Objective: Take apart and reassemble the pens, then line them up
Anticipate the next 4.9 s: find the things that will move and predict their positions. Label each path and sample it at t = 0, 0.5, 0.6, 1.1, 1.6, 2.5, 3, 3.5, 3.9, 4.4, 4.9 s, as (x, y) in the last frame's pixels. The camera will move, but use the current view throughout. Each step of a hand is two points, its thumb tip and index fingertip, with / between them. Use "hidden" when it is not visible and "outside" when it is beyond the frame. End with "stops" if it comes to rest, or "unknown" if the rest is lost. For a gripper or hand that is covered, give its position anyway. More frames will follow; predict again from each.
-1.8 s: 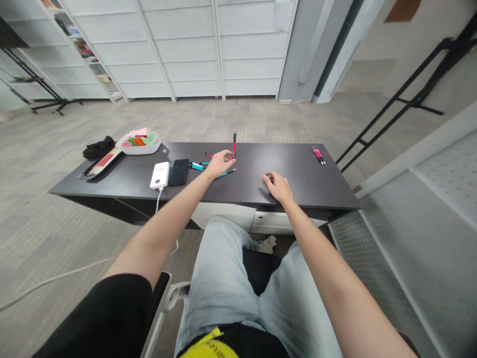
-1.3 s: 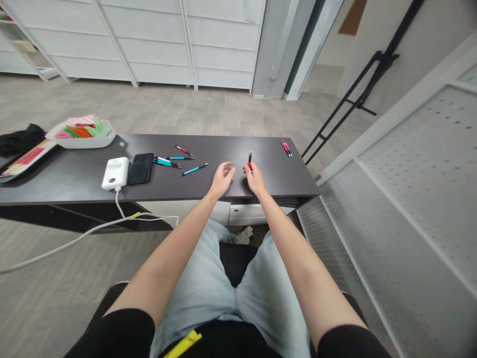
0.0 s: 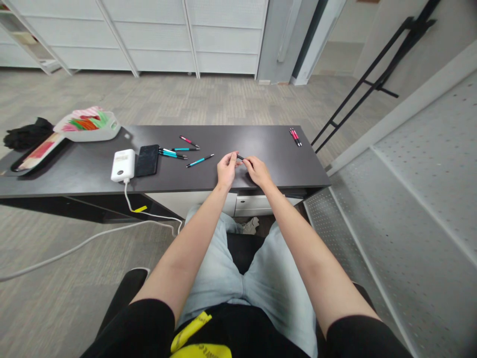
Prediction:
pink pen barrel: (246, 162) (245, 163) (246, 164) (248, 161) (250, 160) (249, 160) (239, 168) (239, 169) (241, 170) (239, 172) (243, 170)
black pen grip section: (241, 157) (239, 161) (237, 162) (240, 159) (243, 157) (242, 157) (234, 168) (235, 169) (236, 169) hidden hidden
left hand: (235, 150)/(238, 153) (234, 157)/(231, 164) (234, 158)/(228, 168) (228, 155)/(226, 164) (230, 163)/(231, 165) (229, 164)/(231, 159) (232, 170)/(233, 170) (232, 169)/(232, 173) (231, 171)/(231, 176) (234, 173)/(236, 173) (234, 171)/(237, 174)
right hand: (243, 161)/(241, 165) (242, 163)/(240, 165) (240, 164)/(240, 165) (244, 163)/(242, 163) (246, 161)/(245, 162) (245, 161)/(243, 162) (237, 168)/(236, 172) (238, 168)/(239, 171) (237, 169)/(240, 174) (235, 168)/(240, 178) (238, 172)/(239, 173)

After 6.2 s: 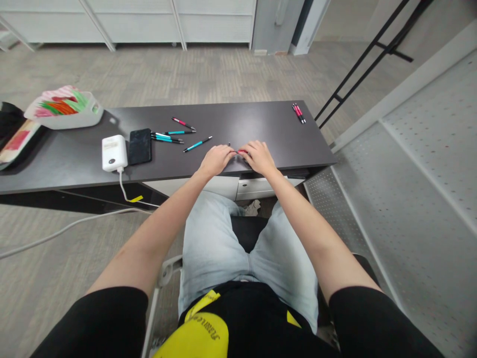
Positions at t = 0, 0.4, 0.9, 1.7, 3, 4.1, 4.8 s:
pink pen barrel: (241, 152) (243, 152) (244, 151) (246, 151) (262, 143) stops
white pen refill: hidden hidden hidden (238, 150) (252, 139) stops
black pen grip section: hidden hidden hidden (232, 149) (234, 130) hidden hidden
left hand: (232, 153)/(234, 156) (232, 153)/(234, 156) (232, 152)/(234, 156) (231, 153)/(233, 150) (235, 133)/(240, 131) (246, 144)/(246, 143) (239, 143)/(239, 146)
right hand: (239, 152)/(237, 153) (239, 152)/(237, 153) (241, 152)/(238, 151) (241, 151)/(241, 153) (259, 143)/(257, 146) (255, 145)/(253, 148) (258, 143)/(256, 146)

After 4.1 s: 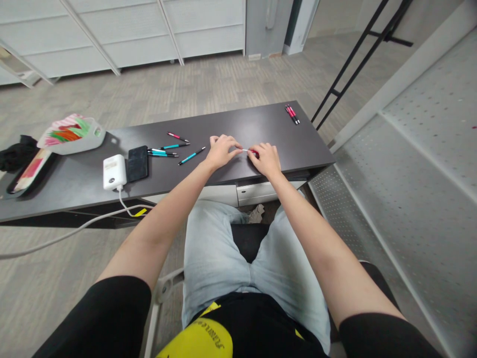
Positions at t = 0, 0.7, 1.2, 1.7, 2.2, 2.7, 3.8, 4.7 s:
pink pen barrel: (254, 152) (256, 151) (255, 151) (253, 151) (256, 150) (255, 148) (244, 136) (245, 149)
left hand: (239, 151)/(240, 150) (233, 150)/(233, 153) (237, 154)/(233, 153) (238, 148)/(239, 149) (227, 140)/(230, 145) (231, 142)/(236, 146) (214, 161)/(213, 153) (212, 161)/(206, 154)
right hand: (249, 151)/(247, 154) (252, 148)/(250, 152) (251, 149)/(250, 153) (249, 150)/(247, 153) (251, 148)/(251, 150) (255, 150)/(249, 151) (249, 140)/(246, 142) (269, 153)/(269, 146)

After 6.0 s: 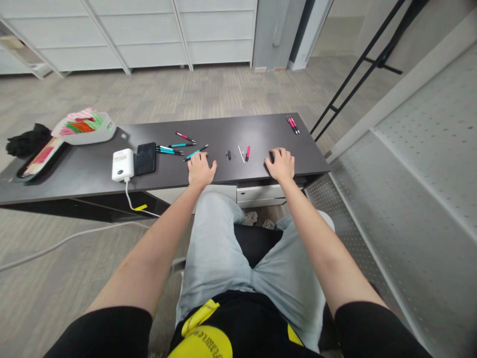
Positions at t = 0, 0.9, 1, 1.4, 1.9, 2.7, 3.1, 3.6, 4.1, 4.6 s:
pink pen barrel: (247, 153) (247, 153) (248, 152) (258, 150) (259, 135) (250, 140) (252, 142) (244, 129) (238, 130) (253, 139)
white pen refill: (241, 154) (241, 154) (241, 154) (241, 154) (241, 154) (241, 154) (241, 154) (241, 154) (263, 156) (277, 129)
left hand: (214, 163)/(211, 155) (214, 155)/(210, 147) (226, 153)/(224, 146) (244, 156)/(242, 155) (242, 127)/(241, 134) (250, 135)/(242, 132) (252, 138)/(244, 132) (247, 127)/(240, 129) (246, 132)/(240, 131) (258, 144)/(256, 144)
right hand: (268, 159)/(268, 152) (247, 155)/(247, 147) (247, 155)/(246, 146) (259, 156)/(260, 155) (257, 139)/(258, 140) (247, 145)/(248, 145) (247, 145)/(248, 146) (241, 151)/(247, 146) (264, 162)/(267, 162) (271, 131)/(276, 136)

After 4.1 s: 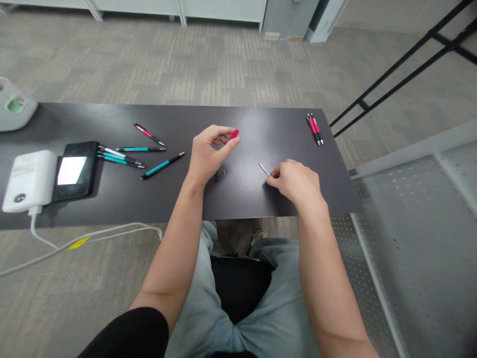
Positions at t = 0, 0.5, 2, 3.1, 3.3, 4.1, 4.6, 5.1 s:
pink pen barrel: (231, 136) (255, 155) (255, 154) (253, 151) (254, 151) (256, 152) (253, 151) (222, 131)
white pen refill: (267, 173) (298, 143) (271, 147) (270, 144) (271, 145) (271, 146) (266, 142) (230, 120)
left hand: (244, 140)/(236, 135) (263, 162)/(259, 158) (264, 161)/(261, 157) (262, 157)/(259, 153) (263, 157)/(260, 154) (264, 157)/(260, 157) (264, 157)/(256, 153) (229, 135)/(225, 132)
right hand: (266, 179)/(271, 182) (286, 143)/(291, 148) (268, 145)/(268, 145) (268, 142)/(272, 146) (271, 142)/(271, 144) (269, 142)/(270, 143) (259, 143)/(264, 141) (223, 174)/(224, 171)

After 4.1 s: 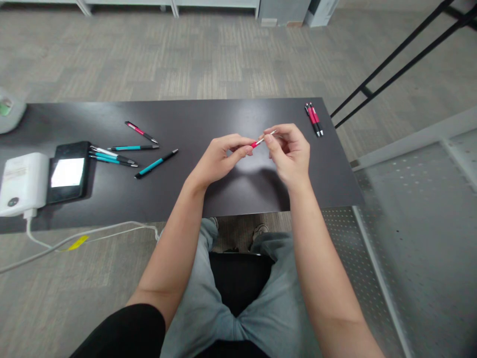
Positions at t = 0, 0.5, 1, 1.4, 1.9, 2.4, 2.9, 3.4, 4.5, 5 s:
pink pen barrel: (250, 146) (248, 144) (214, 125) (224, 140) (230, 145) (226, 138) (213, 129) (222, 139) (234, 149) (233, 152)
white pen refill: (265, 138) (260, 135) (221, 112) (236, 133) (244, 140) (237, 129) (223, 118) (233, 132) (242, 148) hidden
black pen grip section: hidden hidden (210, 170) (210, 170) (210, 170) (210, 170) (210, 170) (251, 135) (249, 145) (245, 150)
small metal pen spring: hidden hidden (220, 169) (246, 138) (255, 133) (243, 124) (228, 110) (239, 128) hidden hidden
left hand: (258, 150)/(256, 151) (258, 150)/(252, 147) (221, 129)/(218, 126) (231, 145)/(229, 141) (239, 150)/(236, 148) (235, 142)/(229, 140) (221, 132)/(216, 130) (226, 143)/(228, 141) (241, 153)/(240, 151) (241, 156)/(240, 153)
right hand: (263, 134)/(265, 136) (253, 135)/(259, 134) (219, 171)/(219, 167) (239, 143)/(249, 143) (256, 127)/(264, 131) (228, 145)/(242, 127) (212, 178)/(214, 163) (248, 145)/(255, 136) (253, 146)/(263, 139) (246, 143)/(258, 156)

